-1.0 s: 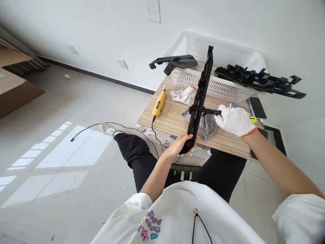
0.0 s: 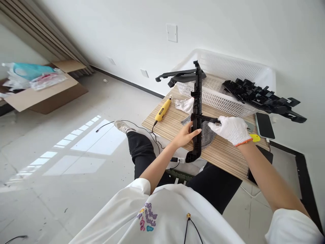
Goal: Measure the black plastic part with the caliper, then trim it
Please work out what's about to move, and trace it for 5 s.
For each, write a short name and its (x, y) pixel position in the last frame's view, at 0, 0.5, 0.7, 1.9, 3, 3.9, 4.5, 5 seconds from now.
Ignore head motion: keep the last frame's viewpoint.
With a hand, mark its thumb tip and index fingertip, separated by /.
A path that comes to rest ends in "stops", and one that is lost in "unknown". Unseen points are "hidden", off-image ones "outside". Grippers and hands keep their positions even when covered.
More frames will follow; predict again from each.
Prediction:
long black plastic part: (198, 110) (201, 109) (202, 110) (203, 112) (197, 115) (200, 115) (199, 115) (199, 121)
black caliper: (207, 119) (207, 120) (208, 121) (208, 127) hidden (208, 121) (207, 120) (210, 125)
left hand: (202, 129)/(200, 126) (202, 131)/(199, 130) (202, 131)/(199, 131) (199, 138)/(190, 140) (196, 136)/(188, 140) (195, 135)/(189, 139) stops
right hand: (210, 123)/(221, 124) (214, 123)/(223, 123) (217, 124)/(224, 124) (222, 130)/(220, 130) unknown

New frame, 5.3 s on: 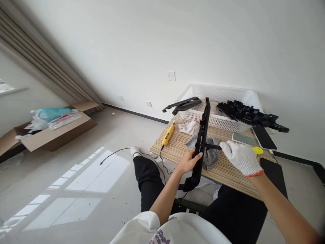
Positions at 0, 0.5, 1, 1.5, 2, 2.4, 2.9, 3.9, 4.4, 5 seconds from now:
long black plastic part: (202, 141) (200, 138) (203, 140) (205, 141) (207, 142) (207, 148) (202, 160) (203, 161) (203, 161) (201, 156)
black caliper: (212, 146) (210, 142) (217, 131) (220, 132) (228, 136) (226, 130) (224, 135) (224, 135) (223, 135) (218, 135)
left hand: (202, 153)/(196, 159) (198, 150)/(198, 156) (199, 158)/(198, 161) (201, 167)/(198, 168) (198, 171)/(196, 172) (199, 177)/(200, 175) (197, 182)/(198, 180) (199, 185)/(199, 182) (200, 181)/(199, 183) (199, 177)/(199, 175)
right hand: (226, 146)/(224, 146) (219, 139)/(228, 151) (226, 128)/(236, 136) (230, 131)/(244, 142) (244, 133)/(254, 148) (248, 134)/(247, 134) (240, 134)/(253, 141) (242, 136)/(250, 144) (241, 134)/(248, 142) (233, 132)/(241, 140)

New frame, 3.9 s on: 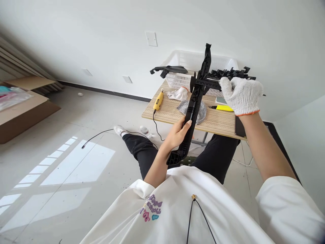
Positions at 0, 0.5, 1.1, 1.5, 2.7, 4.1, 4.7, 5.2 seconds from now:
black caliper: (210, 84) (210, 87) (205, 89) (204, 92) (199, 101) (204, 105) stops
right hand: (224, 79)/(229, 91) (224, 80)/(228, 91) (217, 82)/(223, 93) (213, 87)/(219, 97) (212, 101)/(210, 103) (212, 110)/(219, 111) (211, 110)/(218, 111) (210, 110)/(216, 110)

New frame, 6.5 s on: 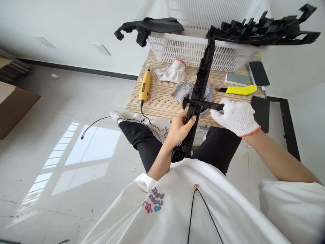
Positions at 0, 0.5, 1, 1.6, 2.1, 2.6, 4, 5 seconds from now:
long black plastic part: (199, 91) (196, 93) (195, 85) (196, 68) (194, 64) (194, 67) (205, 84) (197, 37)
black caliper: (207, 104) (208, 104) (203, 99) (198, 93) (207, 86) (217, 85) stops
left hand: (197, 116)/(195, 119) (196, 116)/(194, 120) (196, 110)/(194, 114) (198, 93)/(195, 98) (197, 96)/(194, 101) (197, 93)/(194, 98) (201, 124)/(195, 98) (190, 96)/(190, 80)

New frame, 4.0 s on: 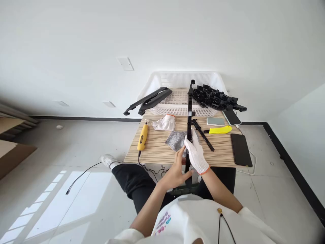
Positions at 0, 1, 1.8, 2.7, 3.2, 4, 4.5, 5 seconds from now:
long black plastic part: (189, 132) (178, 108) (181, 107) (182, 109) (180, 115) (173, 129) (172, 129) (169, 126)
yellow utility knife: (218, 130) hidden (197, 145) (196, 147) (203, 145) (205, 145) (206, 142) (202, 145)
left hand: (191, 167)/(184, 143) (179, 144)/(177, 130) (161, 136)/(177, 135) (169, 139)/(172, 140) (181, 148)/(180, 141) (175, 141)/(175, 136) (174, 141)/(174, 138) (172, 140)/(172, 137)

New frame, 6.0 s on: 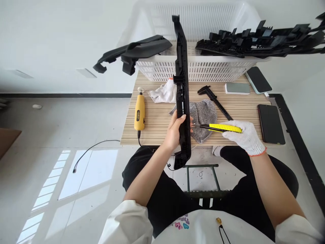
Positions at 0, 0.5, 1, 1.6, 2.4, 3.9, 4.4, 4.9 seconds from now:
long black plastic part: (183, 95) (181, 95) (177, 98) (183, 92) (168, 97) (171, 98) (173, 98) (173, 95)
yellow utility knife: (222, 128) (215, 127) (215, 123) (216, 122) (214, 123) (216, 122) stops
left hand: (186, 115)/(187, 115) (186, 115)/(186, 115) (186, 114)/(185, 115) (190, 118)/(187, 114) (178, 111)/(179, 113) (179, 111)/(179, 113) stops
right hand: (220, 134)/(218, 127) (215, 131)/(215, 127) (216, 127)/(217, 127) (217, 127)/(217, 126) (215, 128)/(215, 127) (217, 125)/(219, 127) stops

